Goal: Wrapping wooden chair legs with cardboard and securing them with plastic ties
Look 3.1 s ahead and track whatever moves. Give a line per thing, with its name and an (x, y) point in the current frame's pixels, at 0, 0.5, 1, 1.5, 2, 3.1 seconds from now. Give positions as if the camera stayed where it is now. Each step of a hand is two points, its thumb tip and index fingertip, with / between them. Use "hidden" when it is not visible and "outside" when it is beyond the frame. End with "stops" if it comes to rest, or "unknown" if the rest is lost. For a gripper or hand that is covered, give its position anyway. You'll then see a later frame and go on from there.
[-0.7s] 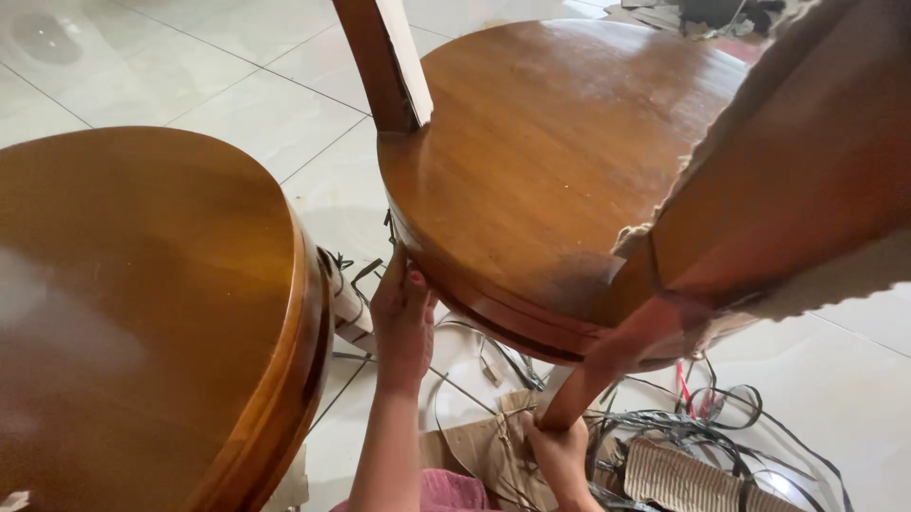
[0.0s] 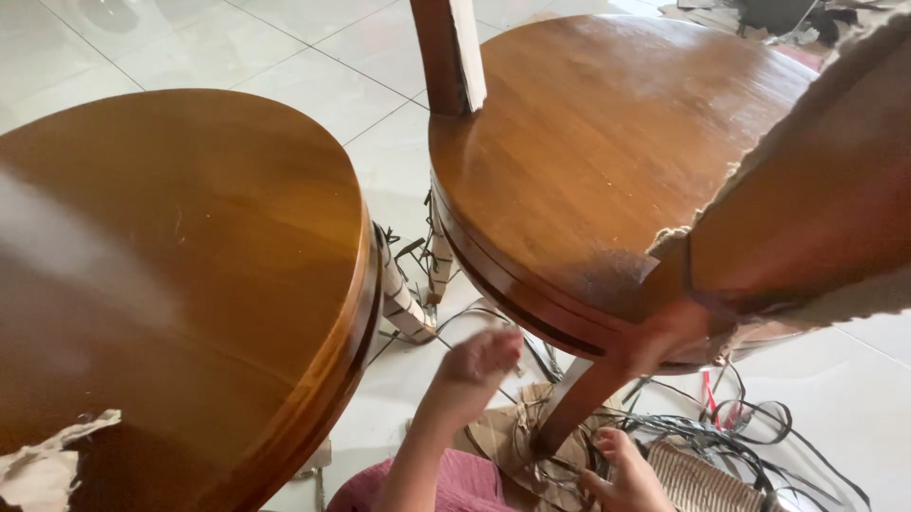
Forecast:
corrugated cardboard strip: (707, 485) (707, 485) (707, 485) outside (870, 511) (659, 443)
left hand: (515, 363)/(514, 345) (554, 483)/(532, 477) (555, 483)/(533, 472) outside (637, 499)/(635, 401) (567, 456)/(569, 444)
right hand: (580, 474)/(599, 434) (567, 451)/(571, 437) (659, 462)/(652, 459) (662, 475)/(647, 467) (701, 482)/(673, 458) (620, 463)/(617, 455)

